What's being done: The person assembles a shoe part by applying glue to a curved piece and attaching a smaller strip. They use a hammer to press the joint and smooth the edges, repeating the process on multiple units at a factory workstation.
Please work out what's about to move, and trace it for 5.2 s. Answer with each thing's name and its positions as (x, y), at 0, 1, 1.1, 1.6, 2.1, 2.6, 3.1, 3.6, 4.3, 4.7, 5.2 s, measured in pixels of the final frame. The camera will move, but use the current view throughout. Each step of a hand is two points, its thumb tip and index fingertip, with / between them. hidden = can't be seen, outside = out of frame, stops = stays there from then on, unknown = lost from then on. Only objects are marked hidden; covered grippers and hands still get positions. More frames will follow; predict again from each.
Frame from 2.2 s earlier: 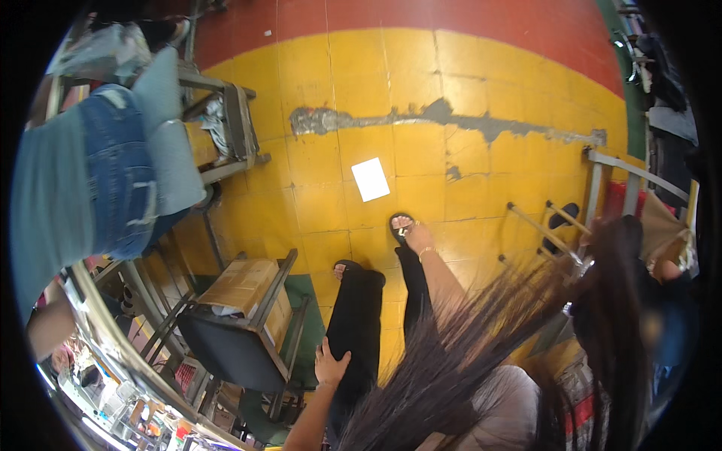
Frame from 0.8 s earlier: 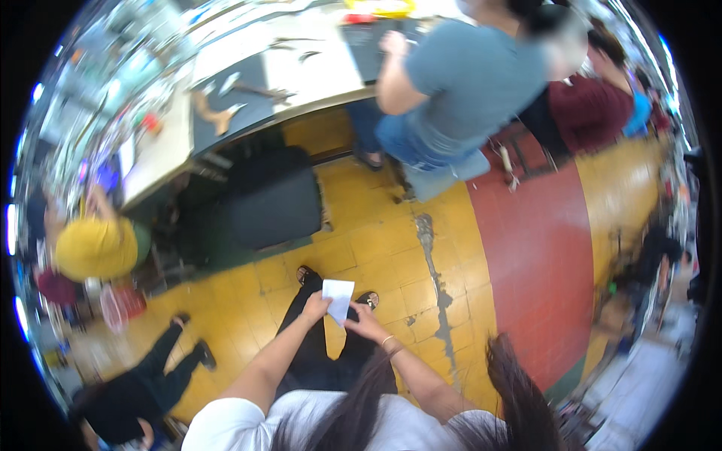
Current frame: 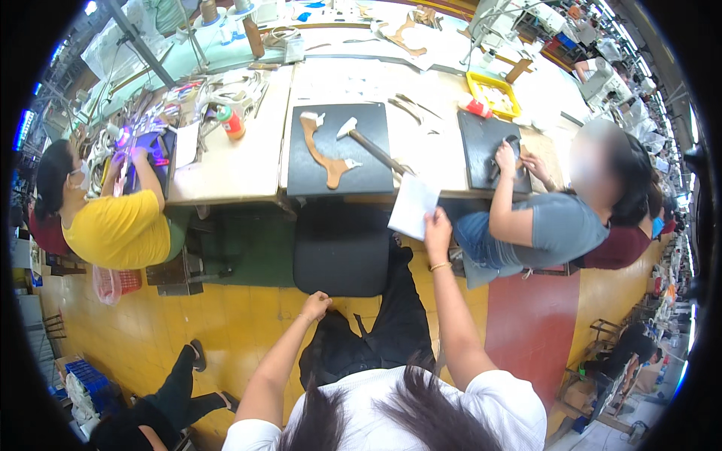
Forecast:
small white paper slip: (414, 206) (398, 136) (398, 136) (407, 137) (413, 140) (405, 150) (381, 123) stops
left hand: (330, 299)/(326, 298) (387, 126)/(383, 116) (383, 123)/(380, 114) (387, 115)/(383, 108) (389, 115)/(387, 109) (390, 111)/(389, 108) (389, 116)/(387, 110) (407, 146)/(407, 133) (298, 109)/(363, 113) (286, 133)/(346, 128) (292, 142)/(353, 140)
right hand: (425, 213)/(427, 210) (404, 141)/(408, 137) (404, 140)/(409, 137) (410, 134)/(414, 131) (420, 138)/(422, 137) (403, 143)/(404, 134) (388, 130)/(381, 111) (400, 128)/(391, 117) (368, 124)/(369, 121) stops

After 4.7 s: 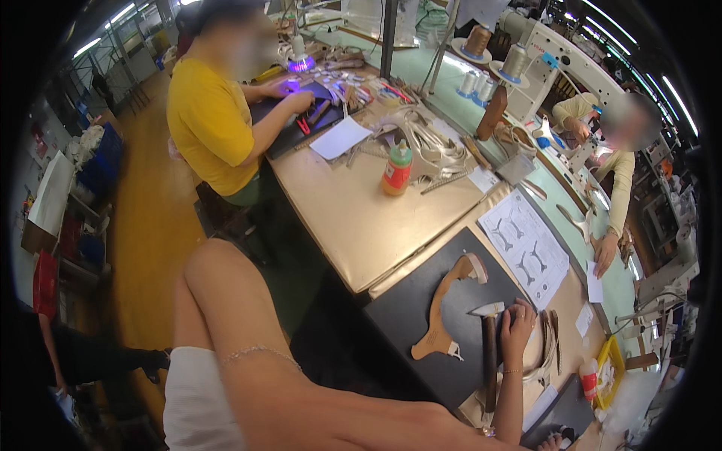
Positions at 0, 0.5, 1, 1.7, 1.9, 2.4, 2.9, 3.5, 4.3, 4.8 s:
wooden-handled hammer: (490, 352) (490, 352) (490, 352) (497, 346) (488, 346) (461, 344) (479, 346) (467, 343) (497, 335) (495, 336)
curved tan and silver leather shoe upper: (437, 304) (437, 304) (437, 304) (432, 299) (441, 303) (447, 303) (444, 306) (444, 304) (441, 310) (445, 317)
left hand: outside outside outside (441, 286)/(430, 281) (447, 290)/(437, 282) (452, 293)/(444, 286) (449, 294)/(441, 287) (451, 293)/(440, 287) (445, 295)/(437, 288) (444, 330)/(443, 315)
right hand: (507, 313)/(511, 311) (508, 312)/(513, 308) (504, 307)/(510, 304) (484, 336)/(496, 325) (475, 354)/(491, 332) (455, 361)/(463, 323) (464, 358)/(478, 323) (465, 355)/(477, 319) (491, 319)/(497, 303) (446, 346)/(449, 343)

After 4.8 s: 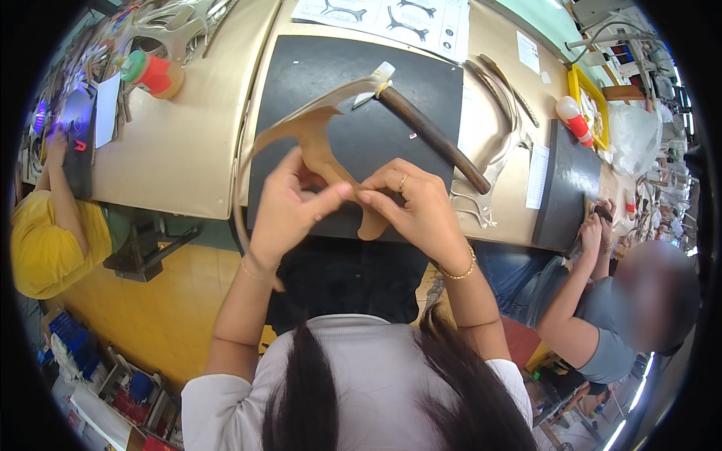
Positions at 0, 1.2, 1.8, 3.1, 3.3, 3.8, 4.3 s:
curved tan and silver leather shoe upper: (328, 169) (339, 198) (354, 182) (361, 195) (355, 183) (365, 181) (372, 194)
left hand: (343, 182)/(331, 160) (347, 207)/(350, 188) (326, 179)/(335, 167) (334, 185)/(336, 167) (334, 174)/(323, 154) (355, 183)/(356, 186) (366, 206)/(359, 205)
right hand: (364, 196)/(366, 187) (373, 228)/(370, 215) (355, 198)/(360, 189) (360, 196)/(363, 200) (359, 214)/(360, 200) (374, 229)/(376, 214) (376, 208)/(373, 196)

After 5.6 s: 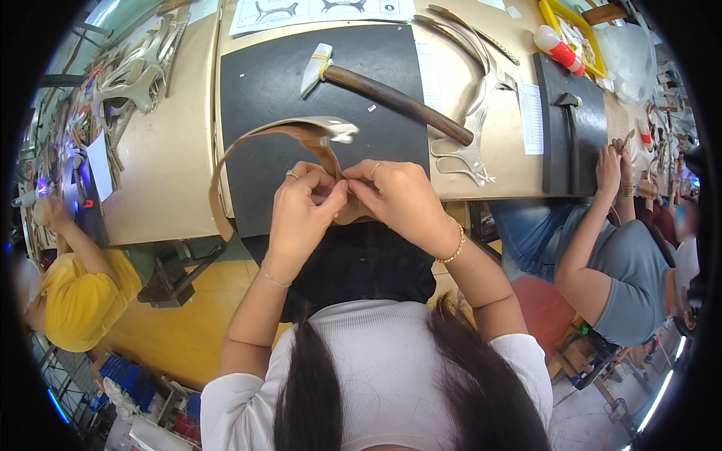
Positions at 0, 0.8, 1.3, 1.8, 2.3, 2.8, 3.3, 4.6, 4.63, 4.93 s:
curved tan and silver leather shoe upper: (333, 167) (324, 163) (323, 149) (337, 136) (327, 140) (329, 140) (331, 140) (335, 149) (335, 149) (328, 146)
white glue bottle with red band: (560, 51) (560, 51) (549, 47) (548, 42) (440, 87) (437, 89) (437, 87) (409, 148) (409, 151) (401, 142)
left hand: (342, 185)/(336, 186) (331, 178)/(331, 189) (335, 172)/(334, 183) (352, 166)/(351, 180) (344, 167)/(348, 181) (345, 166)/(351, 179) (346, 167)/(349, 180) (347, 175)/(349, 190) (347, 177)/(349, 191) (340, 175)/(340, 188)
right hand: (352, 185)/(351, 173) (350, 177)/(345, 169) (546, 54)/(561, 31) (547, 43)/(545, 30) (502, 65)/(438, 52) (498, 61)/(439, 49) (486, 58)/(441, 50) (391, 175)/(423, 120) (383, 181)/(422, 124) (373, 178)/(416, 115)

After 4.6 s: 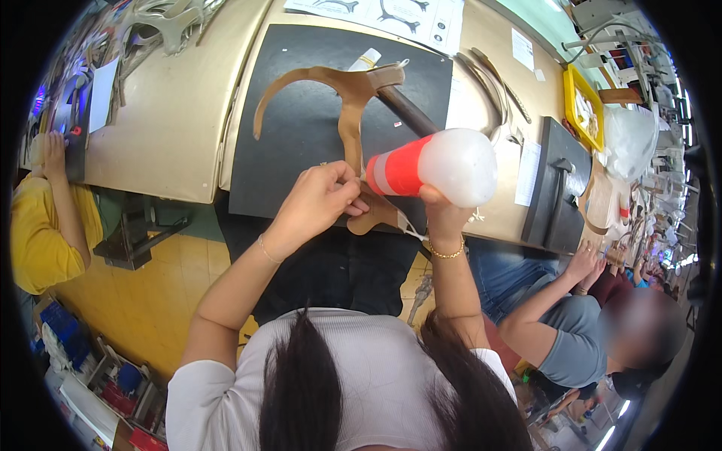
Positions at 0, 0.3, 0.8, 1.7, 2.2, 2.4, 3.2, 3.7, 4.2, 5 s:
curved tan and silver leather shoe upper: (352, 147) (347, 142) (357, 145) (359, 144) (357, 143) (355, 142) (351, 140) (363, 144) (383, 145) (377, 144)
white glue bottle with red band: (429, 168) (422, 158) (422, 166) (426, 176) (427, 154) (427, 160) (436, 187) (431, 228) (459, 159) (501, 141)
left hand: (357, 177)/(353, 191) (351, 173)/(346, 185) (361, 177)/(359, 189) (362, 183)/(355, 191) (354, 178)/(352, 189) (353, 180)/(352, 189) (349, 181)/(345, 191) (362, 181)/(350, 193) (371, 195)/(366, 203) (367, 186)/(357, 196)
right hand: (395, 189)/(442, 147) (383, 184)/(438, 138) (389, 195)/(428, 138) (383, 210)/(419, 147) (399, 186)/(432, 130) (411, 186)/(432, 132) (418, 225)/(433, 153) (398, 284)/(445, 184) (505, 176)/(464, 124) (553, 138)/(490, 103)

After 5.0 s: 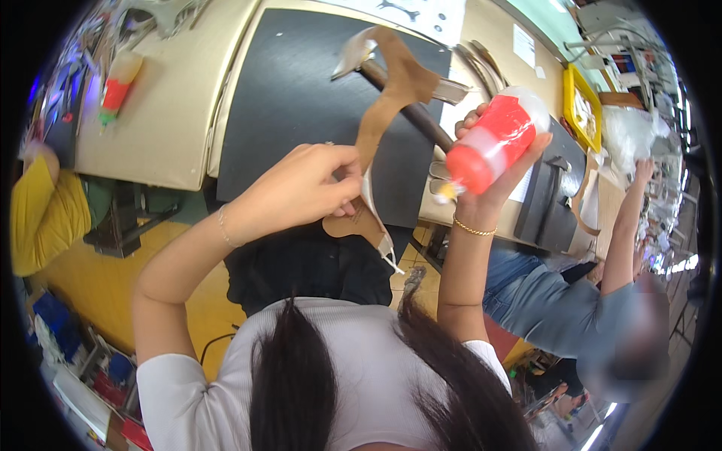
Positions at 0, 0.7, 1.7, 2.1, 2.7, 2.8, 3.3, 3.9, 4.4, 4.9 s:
curved tan and silver leather shoe upper: (369, 138) (309, 120) (317, 154) (324, 157) (317, 152) (319, 150) (320, 151) (307, 139) (293, 105) (302, 106)
white glue bottle with red band: (498, 139) (546, 94) (553, 101) stops
left hand: (357, 181)/(346, 190) (312, 157)/(307, 167) (316, 119)/(332, 110) (319, 133)/(330, 117) (304, 142)/(297, 132) (303, 142)/(297, 136) (303, 138)/(313, 137) (287, 133)/(283, 132) (258, 110)/(256, 105) (275, 115)/(270, 108)
right hand: (551, 139)/(488, 100) (544, 75)/(546, 87) (396, 75)/(378, 71) (392, 104)/(390, 98) (334, 146)/(307, 152) (334, 141)/(309, 147) (330, 123)/(305, 135) (332, 135)/(331, 124) (314, 161)/(327, 141) (313, 160)/(328, 138)

